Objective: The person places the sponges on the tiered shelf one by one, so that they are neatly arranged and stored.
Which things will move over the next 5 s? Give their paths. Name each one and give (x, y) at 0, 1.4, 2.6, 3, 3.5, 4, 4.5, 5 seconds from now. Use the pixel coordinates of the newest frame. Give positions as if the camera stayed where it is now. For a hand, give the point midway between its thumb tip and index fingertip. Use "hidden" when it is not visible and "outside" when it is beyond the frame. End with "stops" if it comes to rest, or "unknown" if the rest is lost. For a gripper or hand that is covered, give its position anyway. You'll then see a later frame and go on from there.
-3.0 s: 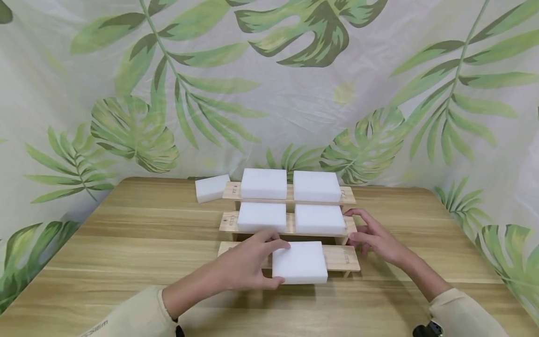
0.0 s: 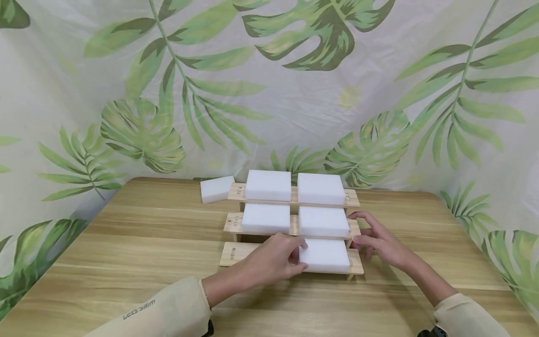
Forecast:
left hand: (296, 257) (298, 254) (277, 258) (251, 241) (221, 218) (205, 205) (202, 198) (202, 194)

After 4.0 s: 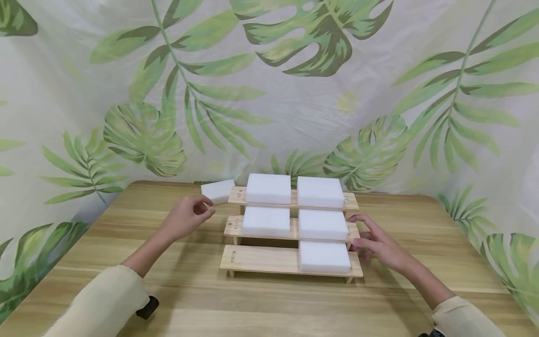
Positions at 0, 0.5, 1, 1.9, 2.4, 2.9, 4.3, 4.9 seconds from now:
white rectangular sponge: (217, 192) (218, 192) (218, 192) (216, 201) (212, 206) (205, 207) (194, 214) (196, 220)
left hand: (205, 208) (202, 201) (202, 197) (201, 203) (198, 205) (191, 207) (176, 218) (176, 225)

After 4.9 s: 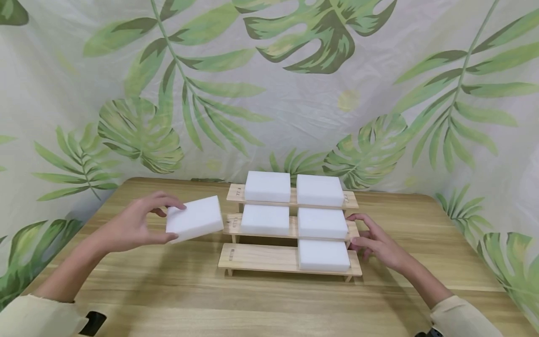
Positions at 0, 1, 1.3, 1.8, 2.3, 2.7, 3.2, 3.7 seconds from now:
white rectangular sponge: (195, 219) (228, 241) (242, 250) (257, 261) (262, 265) (261, 265) (262, 265) (263, 257)
left hand: (174, 224) (205, 244) (218, 252) (234, 263) (238, 267) (237, 268) (236, 267) (237, 260)

